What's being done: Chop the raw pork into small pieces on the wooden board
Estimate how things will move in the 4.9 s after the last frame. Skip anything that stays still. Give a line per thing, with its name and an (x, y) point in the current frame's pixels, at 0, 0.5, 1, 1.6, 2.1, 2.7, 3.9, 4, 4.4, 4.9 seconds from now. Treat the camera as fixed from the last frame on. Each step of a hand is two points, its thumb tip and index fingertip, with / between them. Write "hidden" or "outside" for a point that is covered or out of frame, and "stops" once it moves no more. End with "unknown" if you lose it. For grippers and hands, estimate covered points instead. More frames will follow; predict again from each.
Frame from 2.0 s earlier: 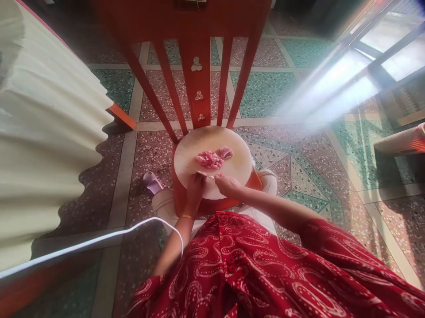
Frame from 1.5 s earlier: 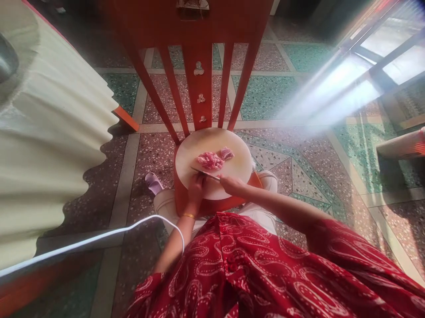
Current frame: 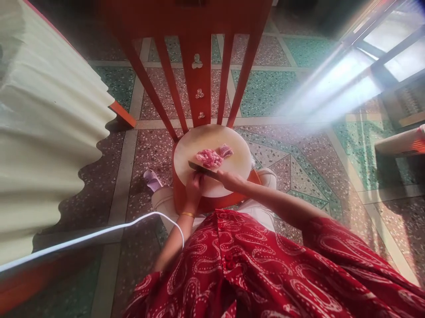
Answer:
kitchen knife with black handle: (207, 171) (214, 156) (199, 166) (206, 173) (207, 173) (208, 173) (205, 175) (206, 174) (194, 171) (199, 173)
right hand: (225, 180)/(219, 174) (228, 171)/(222, 160) (212, 177)/(207, 170) (222, 180)/(212, 171) unknown

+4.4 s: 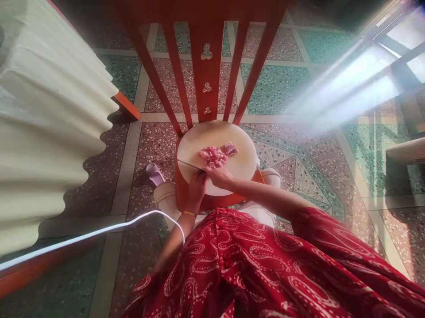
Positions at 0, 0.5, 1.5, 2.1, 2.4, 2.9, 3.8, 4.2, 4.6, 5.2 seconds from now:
kitchen knife with black handle: (197, 168) (202, 170) (213, 174) (214, 172) (210, 173) (215, 168) (211, 174) (216, 168) (204, 171) (217, 170)

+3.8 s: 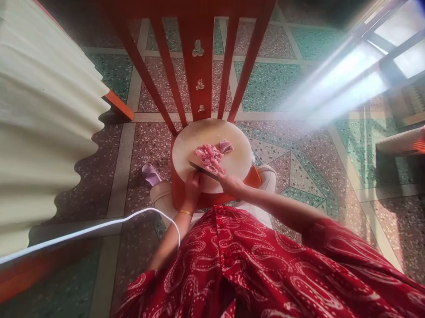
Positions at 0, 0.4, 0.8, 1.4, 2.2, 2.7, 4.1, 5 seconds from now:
kitchen knife with black handle: (207, 172) (211, 166) (200, 170) (213, 168) (212, 169) (195, 169) (212, 171) (208, 168)
right hand: (220, 182)/(214, 171) (224, 177)/(217, 168) (216, 180)/(209, 171) (230, 181)/(221, 168) (228, 182)/(218, 168) (210, 178)/(204, 170) (228, 182)/(219, 169) (221, 178)/(213, 165)

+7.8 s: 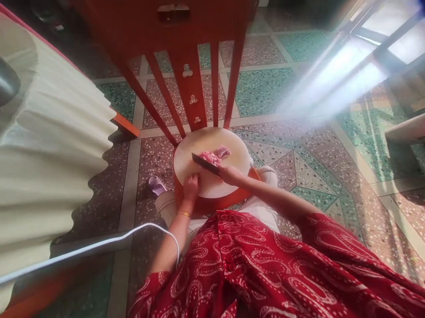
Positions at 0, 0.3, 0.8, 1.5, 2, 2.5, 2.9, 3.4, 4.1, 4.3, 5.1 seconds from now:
kitchen knife with black handle: (209, 165) (227, 176) (229, 166) (235, 168) (208, 162) (210, 168) (212, 173) (210, 176) (189, 183) (206, 178) (227, 170)
fatty chunk of raw pork: (222, 152) (222, 152) (224, 153) (225, 154) (177, 151) (200, 173) (204, 178) (202, 177) (192, 180) (206, 176) (209, 171)
left hand: (199, 178)/(200, 177) (194, 160)/(197, 158) (227, 151)/(222, 149) (226, 157)/(222, 153) (180, 151)/(176, 147) (201, 176)/(202, 172) (204, 189)/(209, 182) (206, 185)/(207, 179) (205, 187)/(207, 186) (207, 187)/(209, 182) (216, 184)/(216, 181)
right hand: (220, 176)/(217, 171) (243, 177)/(242, 179) (236, 164)/(231, 166) (244, 163)/(243, 165) (225, 167)/(219, 166) unknown

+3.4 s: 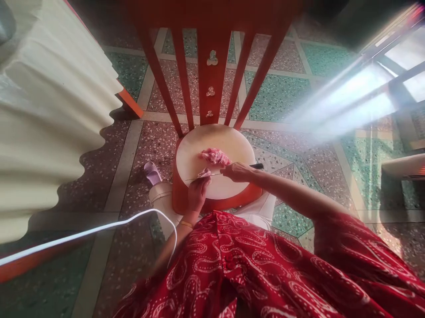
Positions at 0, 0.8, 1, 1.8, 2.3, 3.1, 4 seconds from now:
kitchen knife with black handle: (212, 175) (190, 179) (208, 176) (231, 172) (220, 169) (213, 171) (209, 167)
fatty chunk of raw pork: (204, 175) (192, 175) (208, 174) (213, 170) (204, 173) stops
left hand: (206, 184)/(209, 178) (204, 185)/(206, 185) (207, 185)/(209, 181) (217, 185)/(218, 182) (204, 172)/(204, 170) stops
right hand: (224, 174)/(221, 174) (203, 181)/(197, 176) (219, 179)/(212, 174) (241, 185)/(240, 185) (231, 180)/(229, 179) (227, 180)/(221, 176) (219, 176)/(215, 172)

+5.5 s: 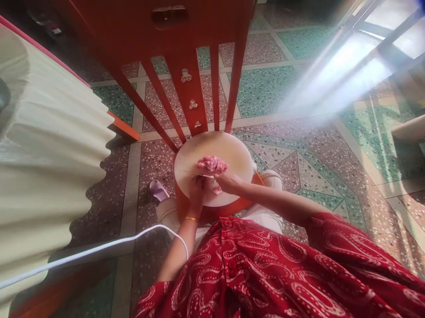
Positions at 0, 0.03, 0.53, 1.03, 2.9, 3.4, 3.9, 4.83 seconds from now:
kitchen knife with black handle: (207, 176) (205, 176) (216, 171) (198, 172) hidden (209, 178) (210, 178) (202, 177)
right hand: (216, 182)/(214, 180) (214, 181)/(212, 180) (231, 181)/(225, 177) (210, 181)/(207, 178) unknown

